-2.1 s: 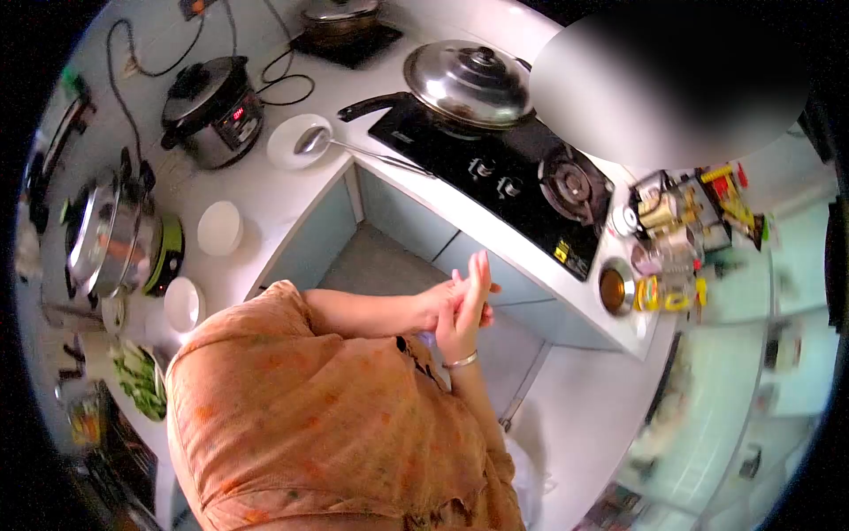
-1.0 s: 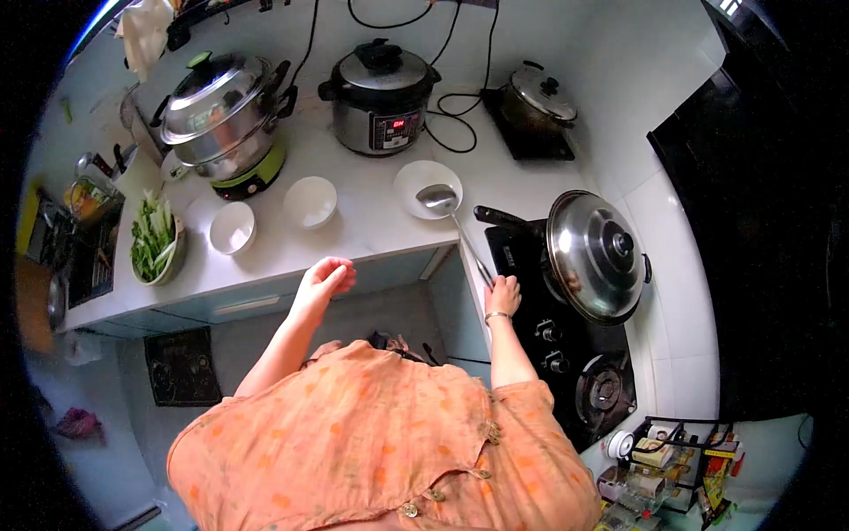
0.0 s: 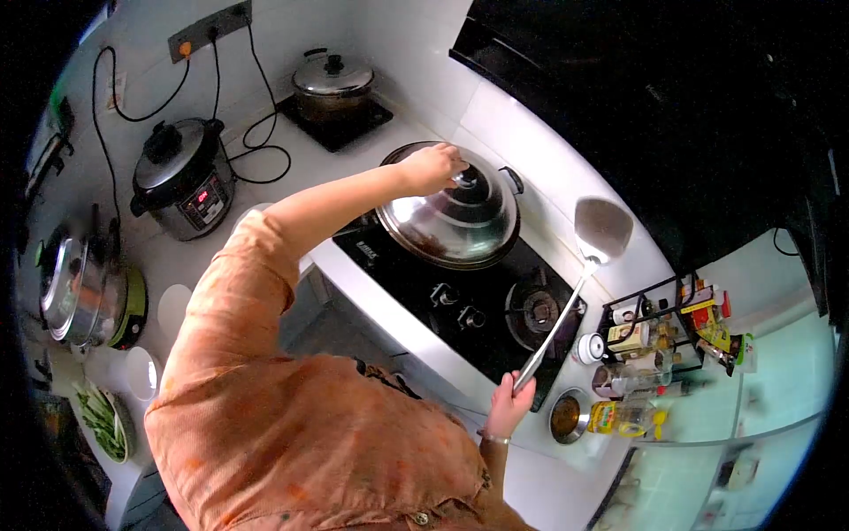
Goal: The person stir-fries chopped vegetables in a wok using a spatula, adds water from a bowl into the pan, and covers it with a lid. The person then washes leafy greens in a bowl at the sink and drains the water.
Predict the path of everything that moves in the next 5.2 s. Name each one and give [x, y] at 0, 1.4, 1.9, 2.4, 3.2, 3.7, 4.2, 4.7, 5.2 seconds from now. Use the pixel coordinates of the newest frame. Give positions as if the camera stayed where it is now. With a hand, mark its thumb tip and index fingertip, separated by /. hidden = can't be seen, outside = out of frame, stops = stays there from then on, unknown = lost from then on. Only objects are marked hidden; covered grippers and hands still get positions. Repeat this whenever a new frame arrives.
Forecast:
long-handled metal spatula: [574, 295] [602, 328] [584, 260] [520, 243] [524, 224] [497, 204] [468, 179] [536, 231] [497, 215]
steel wok lid with black knob: [448, 203] [459, 177] [490, 124] [411, 109] [317, 130] [324, 136] [332, 138] [353, 139] [344, 136]
left hand: [450, 185]/[462, 165] [474, 166]/[481, 149] [489, 125]/[489, 96] [356, 100]/[348, 107] [287, 159]/[304, 168] [291, 164]/[309, 178] [301, 167]/[317, 179] [315, 169]/[328, 188] [311, 169]/[328, 182]
right hand: [507, 375]/[513, 377] [538, 381]/[538, 385] [594, 327]/[605, 320] [566, 219]/[560, 211] [552, 190]/[554, 179] [534, 175]/[532, 171] [506, 187]/[511, 196] [596, 261]/[590, 252] [553, 238]/[545, 222]

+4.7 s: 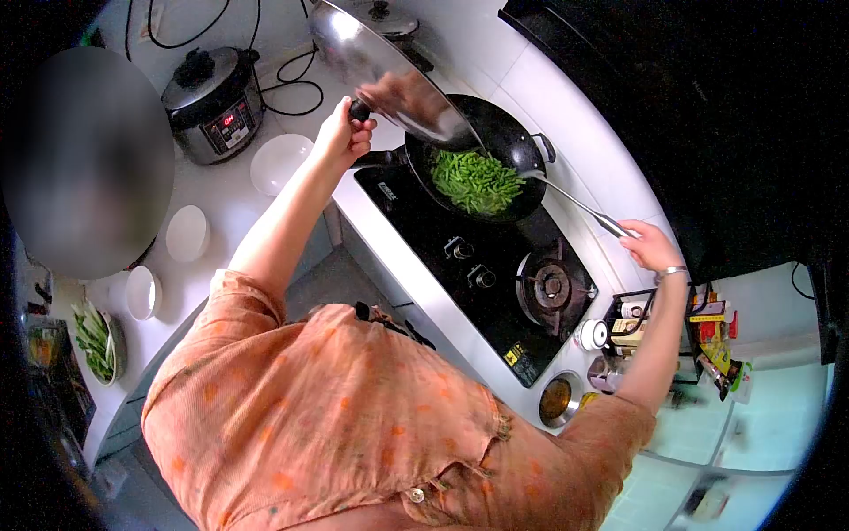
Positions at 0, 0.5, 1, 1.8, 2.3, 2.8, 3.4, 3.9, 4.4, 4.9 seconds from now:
long-handled metal spatula: [564, 194] [525, 174] [539, 180] [539, 165] [536, 198] [533, 201] [541, 230] [509, 213] [531, 211] [581, 236]
steel wok lid with black knob: [390, 77] [381, 73] [385, 74] [380, 73] [389, 73] [424, 69] [444, 67] [460, 66] [472, 59] [504, 102]
left hand: [347, 97]/[357, 117] [343, 97]/[359, 111] [345, 95]/[358, 112] [342, 97]/[358, 107] [350, 91]/[364, 101] [369, 56]/[379, 73] [395, 45]/[398, 59] [413, 43]/[411, 58] [425, 21]/[412, 23] [483, 56]/[465, 48]
right hand: [619, 239]/[614, 229] [578, 208]/[573, 191] [583, 217]/[580, 200] [578, 199]/[574, 185] [583, 233]/[579, 217] [568, 242]/[568, 224] [584, 271]/[582, 252] [556, 261]/[554, 241] [527, 282]/[521, 293] [556, 304]/[539, 314]

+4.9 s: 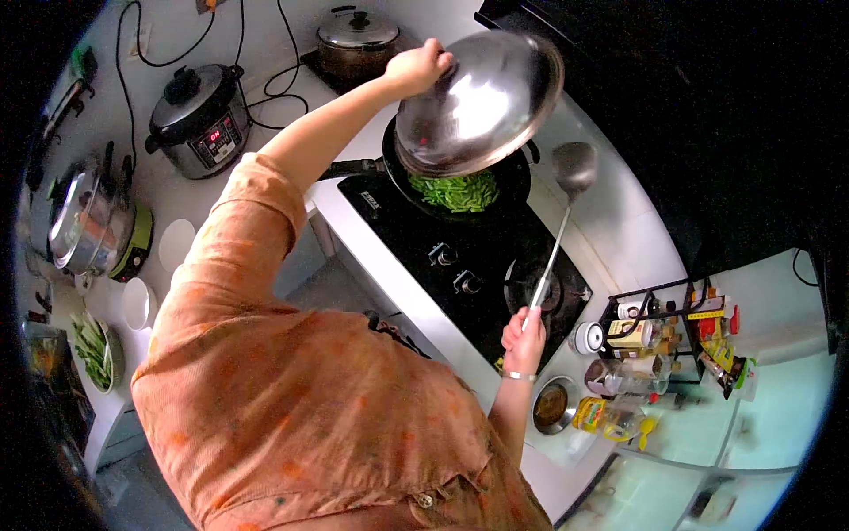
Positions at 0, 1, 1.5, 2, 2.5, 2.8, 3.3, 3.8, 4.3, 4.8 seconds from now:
long-handled metal spatula: [560, 234] [591, 238] [394, 128] [304, 199] [313, 203] [316, 202] stops
steel wok lid with black knob: [478, 104] [459, 160] [454, 154] stops
left hand: [451, 57]/[434, 51] [492, 140]/[480, 116] [368, 289]/[370, 279] [234, 335]/[232, 333] [220, 343]/[219, 340] [215, 354]/[214, 351] [219, 366]/[218, 364] [242, 399]/[235, 402] [267, 443]/[265, 453] [232, 438]/[241, 454]
right hand: [538, 307]/[520, 317] [571, 315]/[554, 322] [432, 225]/[415, 253] [333, 250]/[346, 251] [350, 249]/[357, 243] [362, 248]/[358, 235] [358, 252]/[357, 232] [371, 371]/[372, 368] [390, 409]/[393, 412] [329, 401]/[325, 390]

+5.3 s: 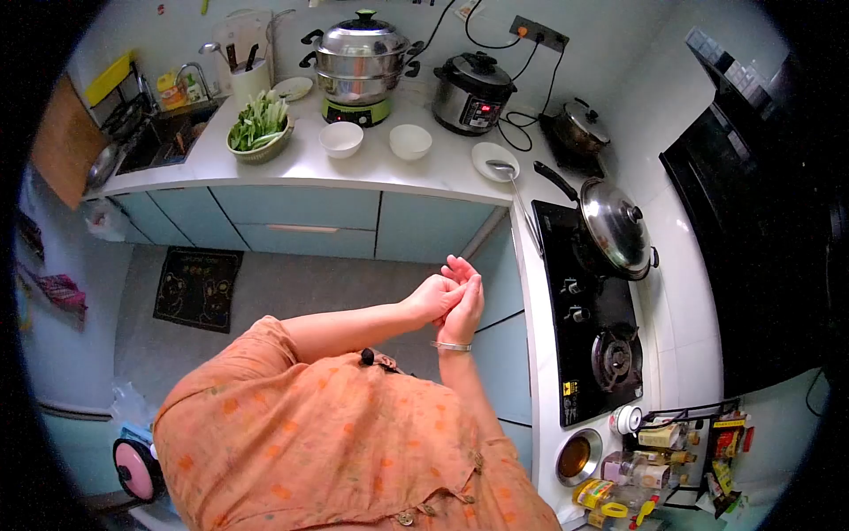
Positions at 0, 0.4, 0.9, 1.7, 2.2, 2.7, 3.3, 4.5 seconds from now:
left hand: [470, 285]/[457, 310] [469, 328]/[475, 315] [436, 280]/[472, 293] [467, 304]/[484, 312] [486, 345]/[501, 324] [487, 375]/[491, 366] [474, 338]/[490, 316] [452, 294]/[487, 319]
right hand: [478, 275]/[457, 260] [486, 326]/[444, 279] [414, 321]/[419, 273] [498, 302]/[473, 286] [523, 308]/[503, 314] [550, 321]/[515, 323] [484, 363]/[448, 302] [448, 325]/[464, 273]

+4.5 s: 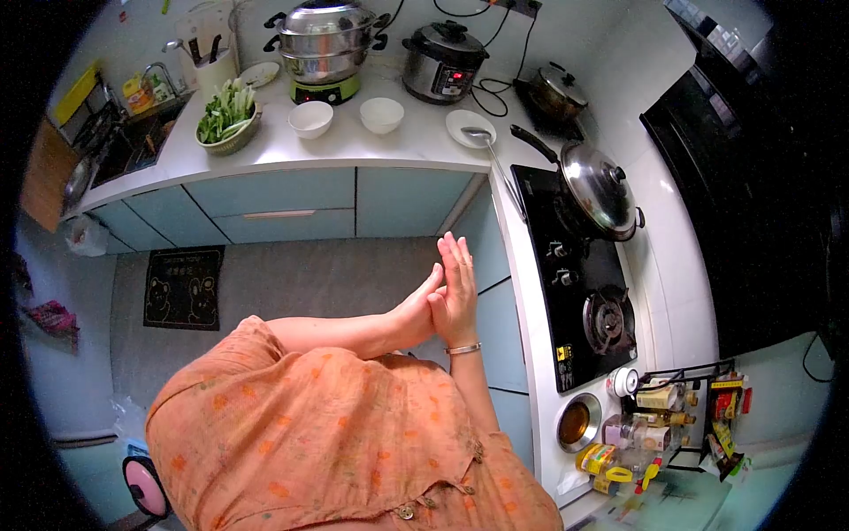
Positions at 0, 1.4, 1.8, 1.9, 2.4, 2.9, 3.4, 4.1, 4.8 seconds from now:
left hand: [434, 264]/[473, 288] [470, 312]/[489, 299] [475, 327]/[490, 322] [475, 332]/[483, 335] [468, 338]/[472, 316] [465, 301]/[470, 267] [439, 266]/[478, 283] [450, 277]/[484, 275] [437, 333]/[474, 309]
right hand: [431, 296]/[444, 241] [511, 277]/[488, 292] [512, 279]/[496, 309] [514, 280]/[494, 312] [490, 321]/[432, 281] [434, 320]/[437, 259] [429, 301]/[447, 245] [514, 285]/[467, 259] [492, 274]/[454, 242]

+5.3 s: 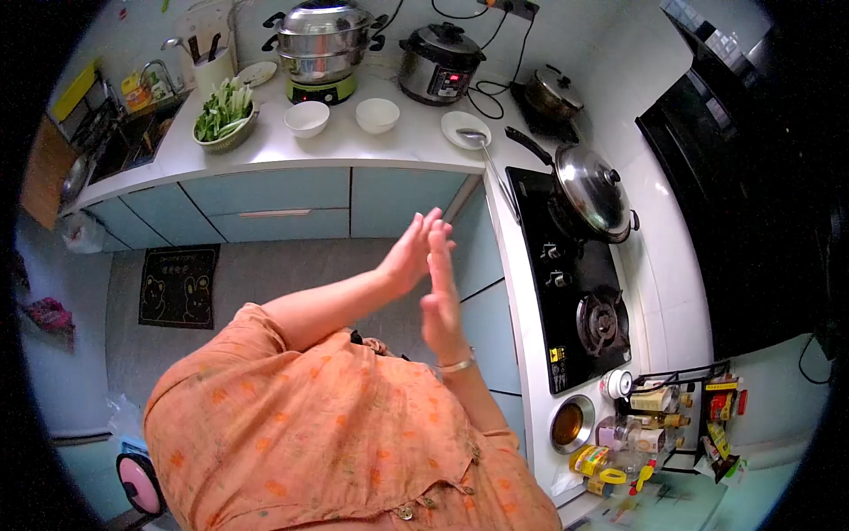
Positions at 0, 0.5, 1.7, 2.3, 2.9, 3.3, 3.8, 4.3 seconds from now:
left hand: [418, 216]/[439, 211] [427, 236]/[453, 230] [383, 222]/[419, 220] [420, 264]/[457, 274] [451, 294]/[464, 262] [451, 320]/[466, 301] [439, 310]/[431, 319] [452, 349]/[486, 316]
right hand: [440, 296]/[437, 229] [405, 285]/[422, 223] [383, 296]/[398, 225] [438, 273]/[461, 232] [478, 282]/[469, 241] [517, 277]/[499, 244] [489, 273]/[470, 295] [463, 280]/[430, 247]

